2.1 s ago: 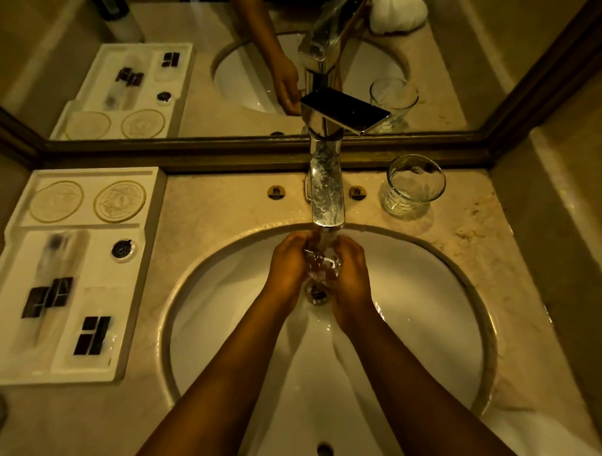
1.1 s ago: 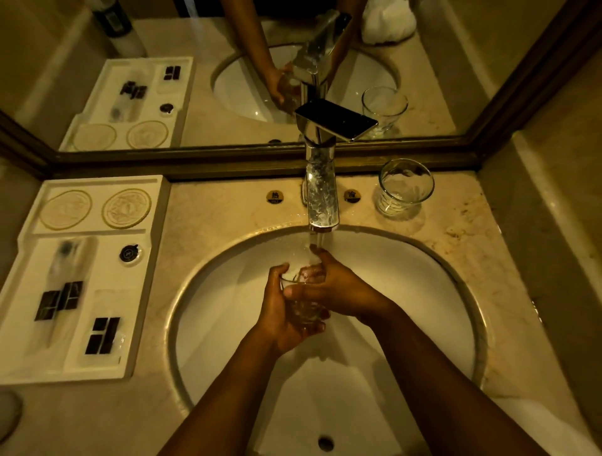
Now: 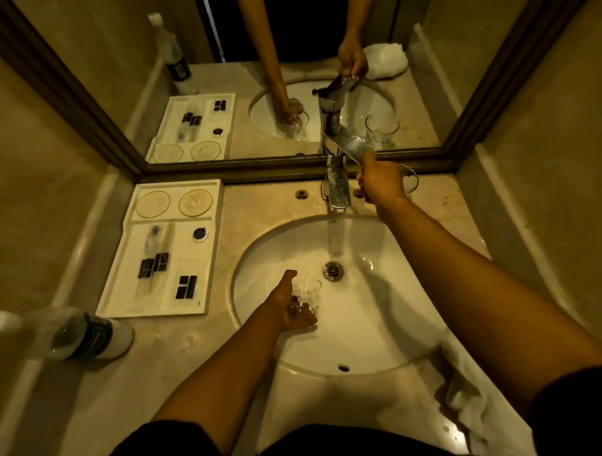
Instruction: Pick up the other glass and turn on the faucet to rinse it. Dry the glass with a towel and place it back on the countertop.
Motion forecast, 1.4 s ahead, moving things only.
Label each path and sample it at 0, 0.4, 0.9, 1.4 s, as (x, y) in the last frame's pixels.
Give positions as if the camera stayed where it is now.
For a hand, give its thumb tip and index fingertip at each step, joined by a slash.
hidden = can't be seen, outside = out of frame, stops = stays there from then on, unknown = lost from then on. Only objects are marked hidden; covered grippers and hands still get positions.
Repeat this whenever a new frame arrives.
clear drinking glass: (304, 296) (301, 300) (327, 292) (346, 299)
left hand: (303, 275)/(308, 302) (287, 278)/(304, 302) (305, 278)/(319, 307) (331, 292)/(339, 302)
right hand: (365, 151)/(356, 172) (338, 228)/(334, 246) (308, 304)/(325, 280) (347, 306)/(356, 284)

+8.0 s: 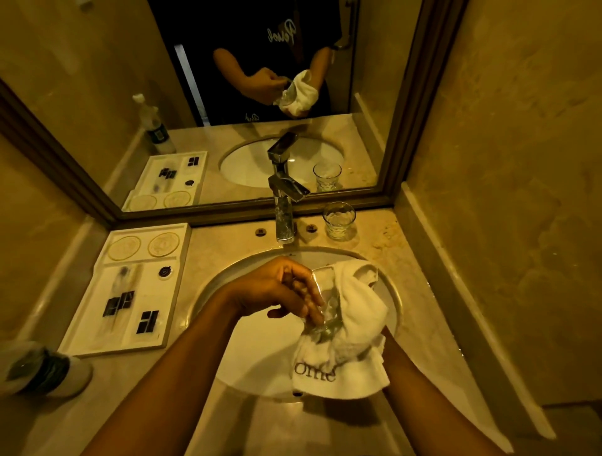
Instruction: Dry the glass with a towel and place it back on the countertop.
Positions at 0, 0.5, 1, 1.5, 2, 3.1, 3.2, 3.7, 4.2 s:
clear drinking glass: (323, 306) (309, 279) (304, 299) (302, 317) (299, 329) (294, 320) (294, 322) (293, 321) (299, 294)
white hand towel: hidden (349, 309) (374, 302) (351, 333) (353, 349) (333, 337) (324, 337) (317, 345) (324, 311)
left hand: (309, 307)/(321, 298) (322, 272)/(325, 274) (316, 329)/(309, 281) (315, 336)/(315, 304) (313, 345)/(313, 314) (301, 307)/(304, 299) (295, 291)/(305, 302) (297, 291)/(301, 302) (301, 268)/(307, 272)

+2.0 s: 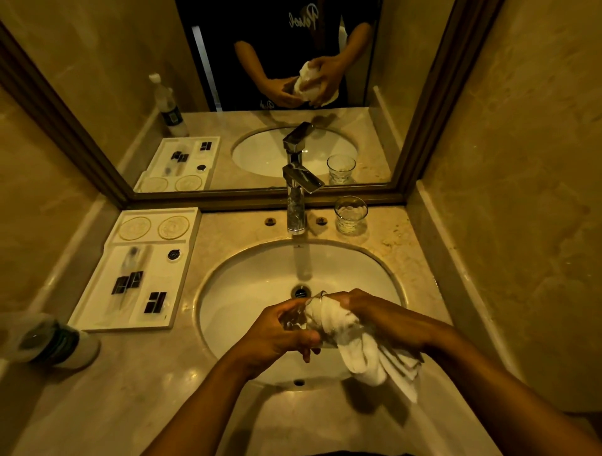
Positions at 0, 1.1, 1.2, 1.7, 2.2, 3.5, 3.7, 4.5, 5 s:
clear drinking glass: (307, 320) (303, 310) (303, 313) (301, 312) (310, 285) (308, 294) (302, 301) (288, 282) (292, 302)
white hand towel: (362, 343) (342, 330) (333, 329) (325, 337) (334, 304) (325, 309) (323, 310) (312, 313) (306, 315)
left hand: (320, 336)/(321, 306) (311, 299)/(314, 290) (305, 282)/(314, 293) (307, 282)/(310, 294) (314, 260)/(319, 264) (310, 264)/(315, 273) (305, 271)/(318, 290) (288, 253)/(290, 265) (302, 273)/(313, 289)
right hand: (334, 307)/(322, 304) (326, 326)/(323, 284) (322, 334)/(316, 289) (310, 316)/(302, 316) (327, 299)/(316, 280) unknown

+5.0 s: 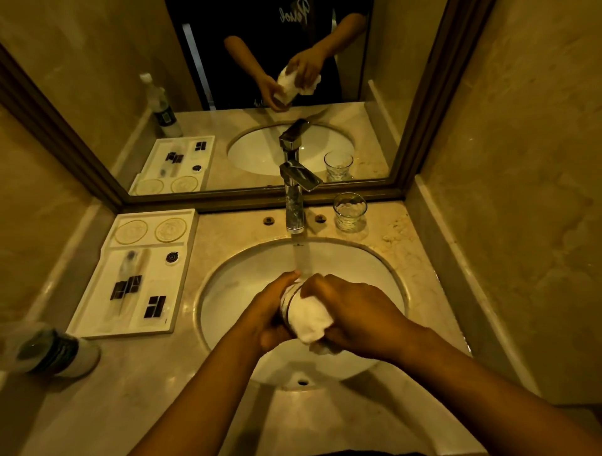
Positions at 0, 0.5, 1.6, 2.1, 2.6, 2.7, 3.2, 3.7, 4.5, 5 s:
clear drinking glass: (293, 303) (293, 281) (294, 273) (303, 299) (291, 271) (281, 266) (299, 291) (329, 286) (357, 257) (389, 226)
white hand towel: (309, 316) (310, 308) (312, 308) (318, 311) (324, 304) (338, 300) (356, 308) (364, 298) (410, 307) (414, 312)
left hand: (303, 274)/(315, 289) (296, 257)/(301, 264) (300, 261)/(309, 253) (310, 273)/(315, 282) (283, 252)/(306, 249) (274, 252)/(291, 251) (283, 274)/(303, 280) (301, 275)/(315, 269) (367, 285)/(352, 238) (402, 242)/(377, 216)
right hand: (310, 334)/(301, 288) (310, 297)/(307, 308) (343, 294)/(342, 299) (304, 316)/(322, 292) (355, 282)/(316, 277) (355, 290)/(321, 293) (355, 298)/(362, 291) (370, 289)/(354, 291) (422, 301)/(398, 291) (423, 307)/(413, 310)

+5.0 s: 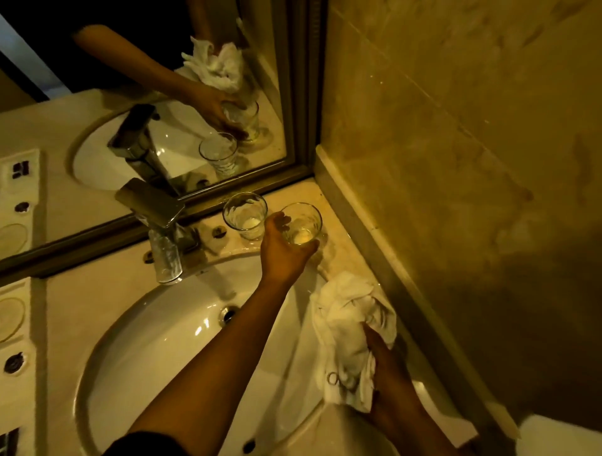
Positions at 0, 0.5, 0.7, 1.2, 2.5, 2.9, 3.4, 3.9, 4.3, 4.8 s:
clear drinking glass: (299, 226) (300, 204) (302, 202) (304, 207) stops
clear drinking glass: (246, 215) (246, 215) (246, 215) (246, 215) (197, 358) (140, 426) (154, 437) (162, 423) (134, 434) (145, 436)
white hand towel: (348, 337) (347, 325) (348, 319) (347, 317) (235, 366) (168, 428) (181, 439) (205, 421) outside (170, 435)
left hand: (319, 242)/(283, 214) (319, 214)/(281, 194) (321, 214)/(283, 194) (293, 244)/(279, 254) (234, 374)/(200, 318) (181, 455)/(155, 377) outside/(175, 377) (192, 447)/(176, 360) outside/(167, 376) outside/(178, 393)
right hand: (356, 330)/(346, 331) (356, 315)/(349, 308) (356, 308)/(349, 301) (360, 306)/(354, 304) (236, 369)/(226, 327) (172, 425)/(156, 387) (164, 422)/(169, 421) (197, 399)/(189, 404) outside/(84, 416) outside/(149, 401)

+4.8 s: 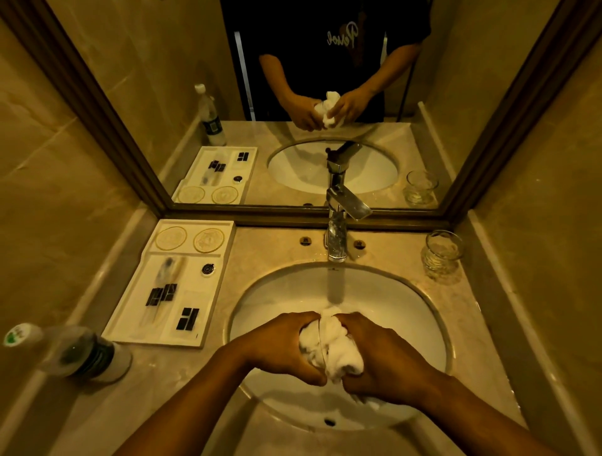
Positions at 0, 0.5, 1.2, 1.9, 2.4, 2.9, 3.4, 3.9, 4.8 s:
clear drinking glass: (310, 343) (320, 342) (290, 314) (300, 308) (289, 311) (302, 297) (296, 303) (307, 315) (323, 301)
white hand towel: (335, 348) (324, 339) (310, 328) (321, 329) (311, 319) (329, 316) (319, 312) (331, 330) (379, 294)
left hand: (325, 379)/(334, 329) (321, 363)/(338, 304) (295, 286)/(305, 295) (294, 281)/(298, 282) (300, 288)/(306, 304) (306, 269)/(310, 276) (312, 276)/(319, 288) (312, 278)/(314, 289) (295, 289)/(305, 272)

